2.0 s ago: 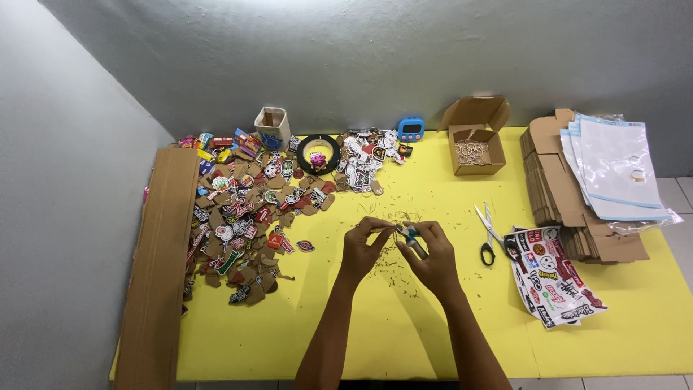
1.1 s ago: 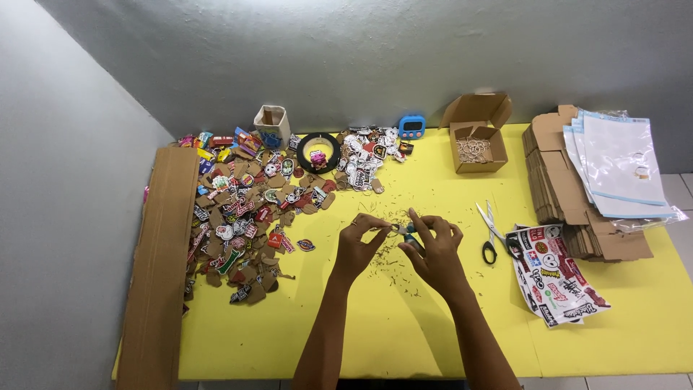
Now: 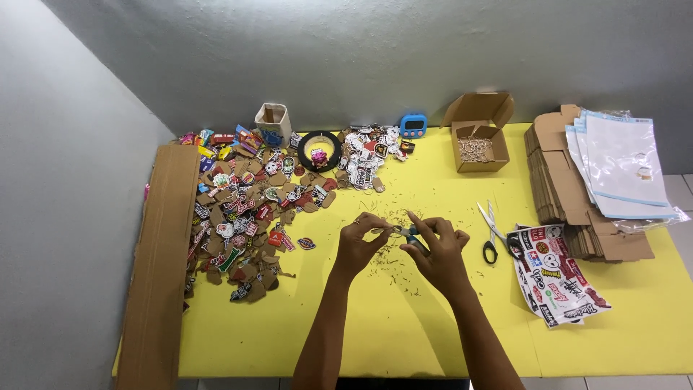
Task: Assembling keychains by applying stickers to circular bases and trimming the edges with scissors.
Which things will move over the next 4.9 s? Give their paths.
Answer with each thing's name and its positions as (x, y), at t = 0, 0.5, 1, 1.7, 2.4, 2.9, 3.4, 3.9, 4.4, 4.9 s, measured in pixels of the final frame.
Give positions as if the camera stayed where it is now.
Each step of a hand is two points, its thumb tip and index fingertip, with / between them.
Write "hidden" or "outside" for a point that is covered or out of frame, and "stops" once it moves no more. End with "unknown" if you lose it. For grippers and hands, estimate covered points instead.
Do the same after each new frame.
teal-handled cutting pliers: (410, 234) (425, 230) (421, 225) (415, 232) stops
left hand: (390, 230)/(390, 229) (402, 237)/(404, 236) (402, 235)/(401, 234) (395, 227)/(399, 227) (393, 228)/(396, 228) (390, 226)/(393, 228) (394, 226)/(395, 226) (396, 227)/(395, 226) (394, 225)/(395, 224) (395, 232)/(395, 231)
right hand: (400, 246)/(410, 215) (409, 235)/(412, 223) (406, 234)/(409, 222) (404, 239)/(411, 220) (403, 243)/(414, 216) (398, 244)/(411, 216) (408, 240)/(412, 219) (400, 240)/(408, 229) (403, 235)/(408, 235) (402, 243)/(409, 224)

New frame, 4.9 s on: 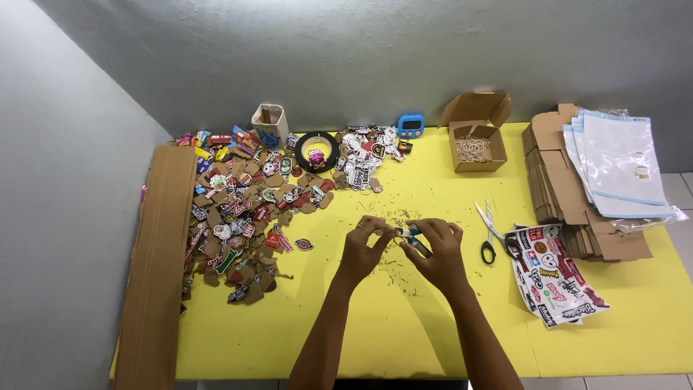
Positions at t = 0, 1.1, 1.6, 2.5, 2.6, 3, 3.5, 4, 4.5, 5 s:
teal-handled cutting pliers: (413, 234) (423, 228) (441, 229) (459, 243) stops
black-handled scissors: (492, 231) (492, 231) (492, 231) (492, 231) (492, 231) (492, 231) (492, 231) (492, 231) (492, 232) (414, 247)
small dark sticker on cardboard base: (395, 231) (381, 231) (349, 171) hidden hidden hidden hidden hidden hidden hidden
round white sticker on cardboard base: (222, 232) (222, 232) (222, 232) (222, 232) (222, 232) (222, 232) (222, 232) (238, 221) (327, 222) (382, 228)
left hand: (393, 232)/(393, 231) (391, 236)/(391, 234) (362, 174)/(346, 161) (348, 215)/(348, 206) (348, 214)/(348, 206) (260, 221)/(242, 216) (221, 235)/(216, 233) (238, 224)/(223, 216) (325, 221)/(322, 220) (383, 225)/(375, 221)
right hand: (400, 243)/(407, 224) (412, 235)/(411, 226) (429, 232)/(435, 225) (412, 235)/(413, 230) (414, 235)/(414, 231) (424, 237)/(419, 232) (427, 239)/(421, 231) (489, 259)/(495, 248) (484, 260)/(500, 239) (401, 268)/(401, 239)

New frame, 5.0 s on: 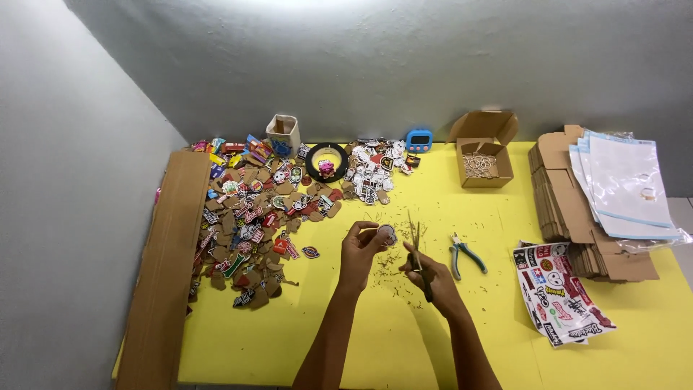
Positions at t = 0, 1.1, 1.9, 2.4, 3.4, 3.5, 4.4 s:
round white sticker on cardboard base: (386, 235) (397, 243) (399, 240) (400, 238) (401, 241) (400, 241) (398, 234)
left hand: (387, 231)/(379, 227) (397, 239)/(397, 229) (399, 236)/(397, 226) (399, 234)/(397, 229) (400, 236)/(397, 232) (400, 236)/(397, 233) (398, 230)/(390, 230)
right hand: (403, 275)/(404, 247) (407, 277)/(395, 266) (400, 273)/(394, 270) (399, 269)/(394, 271) (405, 271)/(404, 276) stops

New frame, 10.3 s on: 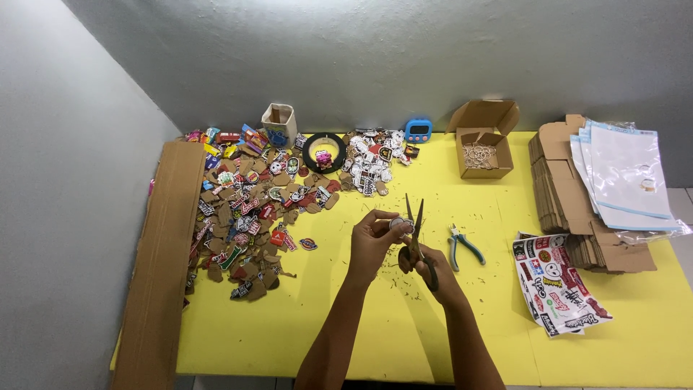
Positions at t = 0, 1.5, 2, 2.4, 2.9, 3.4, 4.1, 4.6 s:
right hand: (410, 260)/(404, 265) (405, 256)/(406, 266) (413, 257)/(407, 267) (408, 265)/(411, 273) (402, 258)/(402, 268) (410, 265)/(408, 271) (407, 265)/(395, 251) (405, 258)/(393, 242)

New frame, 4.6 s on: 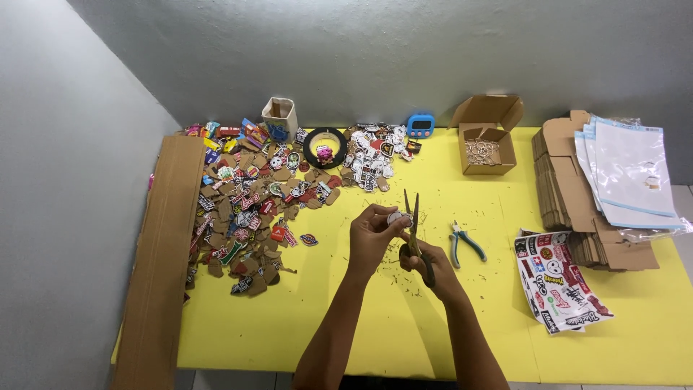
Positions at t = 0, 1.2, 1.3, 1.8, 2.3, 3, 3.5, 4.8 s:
black-handled scissors: (413, 238) (413, 237) (413, 237) (413, 236) (411, 238) (411, 238) (409, 236) (429, 230)
left hand: (409, 222)/(401, 210) (407, 219)/(396, 214) (408, 219)/(396, 214) (405, 216)/(392, 216) (400, 215)/(388, 218) (405, 216)/(391, 218) (404, 215)/(391, 220) (393, 210)/(393, 203)
right hand: (406, 255)/(394, 238) (406, 257)/(400, 261) (406, 254)/(396, 252) (408, 254)/(399, 261) (401, 257)/(404, 264) (401, 259)/(399, 260) (398, 252)/(395, 260) (415, 243)/(413, 224)

